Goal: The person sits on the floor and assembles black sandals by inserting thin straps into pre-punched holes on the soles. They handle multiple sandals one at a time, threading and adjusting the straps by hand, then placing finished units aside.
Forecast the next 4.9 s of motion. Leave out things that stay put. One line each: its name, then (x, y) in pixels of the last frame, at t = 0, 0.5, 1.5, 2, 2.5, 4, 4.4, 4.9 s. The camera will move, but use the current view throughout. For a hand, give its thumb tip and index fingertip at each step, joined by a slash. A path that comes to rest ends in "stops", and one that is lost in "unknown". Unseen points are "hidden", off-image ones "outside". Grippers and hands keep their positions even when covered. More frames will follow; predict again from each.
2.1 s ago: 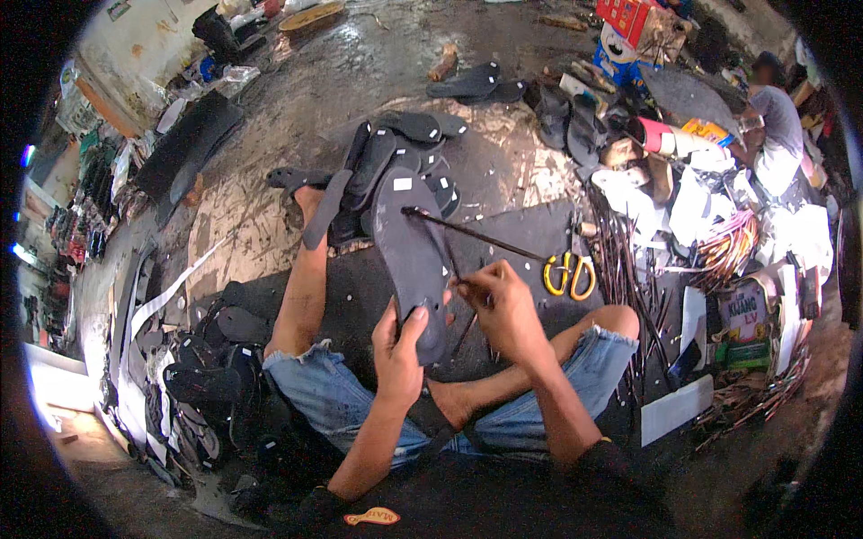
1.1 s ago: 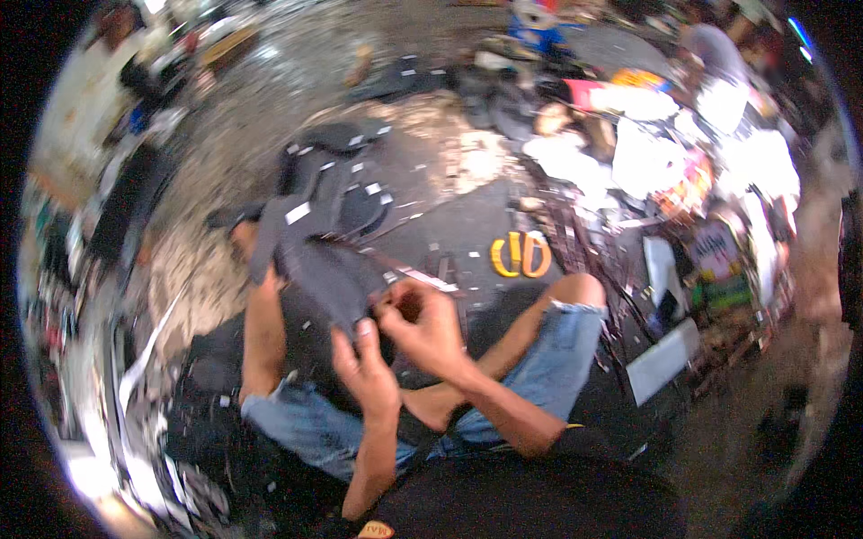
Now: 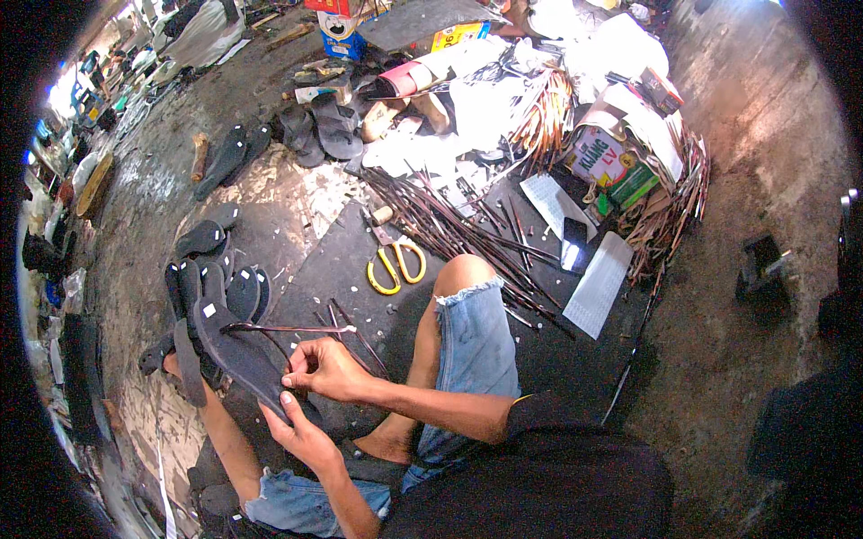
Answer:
black sandal sole with white sticker: (243, 357) (264, 368) (221, 419) (245, 403) (298, 367) hidden hidden hidden
thin dark brown sandal straps: (272, 330) (307, 374) (254, 399) (274, 375) (293, 352) hidden hidden hidden
black sandal sole with white sticker: hidden hidden hidden hidden hidden (210, 332) (254, 347) (250, 366)
black sandal sole with white sticker: hidden hidden hidden hidden hidden hidden (296, 355) (298, 384)
pair of thin dark brown straps: hidden hidden hidden hidden hidden (357, 308) (371, 317) (315, 403)
left hand: (282, 393)/(265, 383) (280, 397)/(285, 368) (241, 426)/(228, 422) (259, 425)/(232, 417) (313, 418)/(303, 402) (224, 317)/(204, 317) (278, 366)/(248, 363) (273, 398)/(270, 386)
right hand: (285, 380)/(295, 373) (311, 378)/(303, 384) (250, 398)/(232, 392) (265, 397)/(223, 364) (267, 333)/(263, 308) (344, 300)/(349, 295) (347, 295)/(352, 293) (301, 386)/(298, 379)

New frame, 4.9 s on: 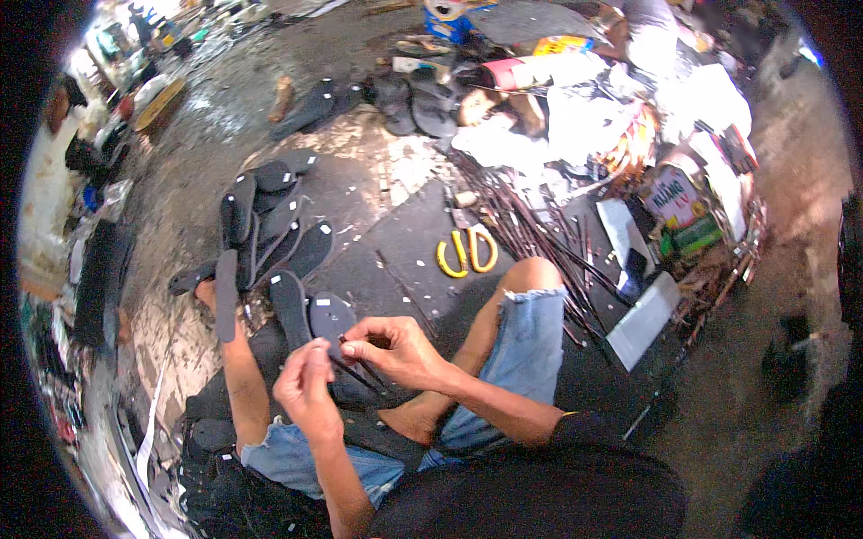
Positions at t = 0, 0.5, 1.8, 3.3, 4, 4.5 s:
black sandal sole with white sticker: (290, 310) (290, 310) (291, 328) (316, 347) (316, 339) (306, 338)
pair of thin dark brown straps: (355, 367) (350, 329) (436, 304) (342, 333) (335, 306) (329, 305)
left hand: (313, 352)/(312, 340) (323, 352)/(313, 338) (284, 317)/(270, 308) (334, 361)/(312, 335) (329, 395)/(294, 356) (323, 392)/(294, 356)
right hand: (346, 346)/(344, 339) (356, 338)/(348, 323) (353, 329)/(356, 320) (353, 344)/(342, 335) (354, 312)/(340, 292) (341, 314)/(329, 297)

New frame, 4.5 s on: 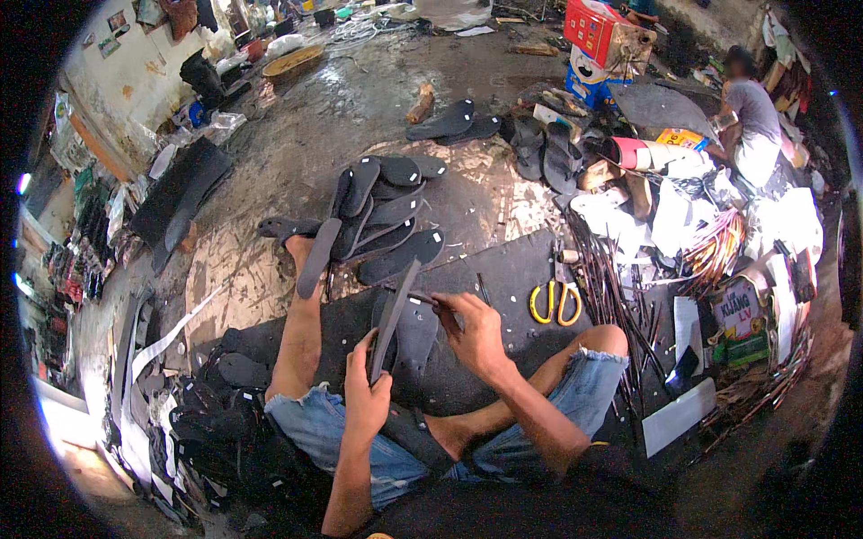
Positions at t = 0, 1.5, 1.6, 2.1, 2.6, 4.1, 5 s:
black sandal sole with white sticker: (392, 321) (395, 291) (394, 296) (411, 317) (383, 323) (436, 378) hidden
pair of thin dark brown straps: (431, 300) (433, 278) (430, 281) (441, 318) (428, 330) (447, 349) hidden
thin dark brown strap: (483, 290) (483, 290) (483, 290) (483, 290) (483, 290) hidden (499, 300)
left hand: (387, 374)/(375, 332) (413, 336)/(408, 319) (410, 333)/(411, 317) (410, 350)/(415, 329) (396, 340)/(385, 325) (448, 420)/(455, 410) (337, 291)/(328, 290)
right hand: (439, 313)/(435, 294) (430, 326)/(433, 323) (438, 321)/(434, 321) (448, 338)/(451, 315) (437, 328)/(440, 315) (447, 313)/(446, 303) (500, 302)/(500, 293)

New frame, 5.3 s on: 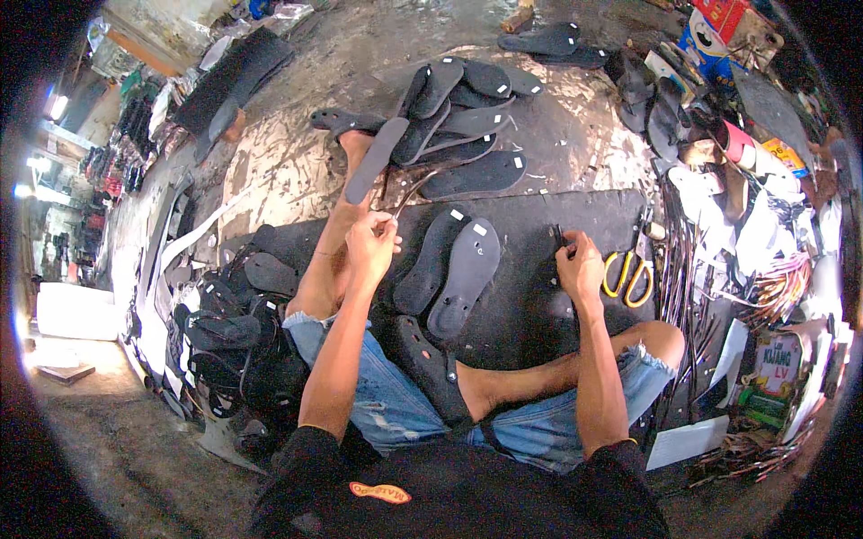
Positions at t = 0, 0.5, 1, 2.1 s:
thin dark brown strap: (409, 194) (397, 185) (475, 276) (466, 298)
thin dark brown strap: (560, 245) (550, 248) (598, 272) (510, 321)
left hand: (400, 223)/(394, 218) (391, 202)/(384, 195) (444, 246)/(449, 238) (471, 297)/(469, 276)
right hand: (564, 249)/(567, 236) (555, 254)/(558, 242) (609, 236)/(606, 231) (503, 307)/(503, 285)

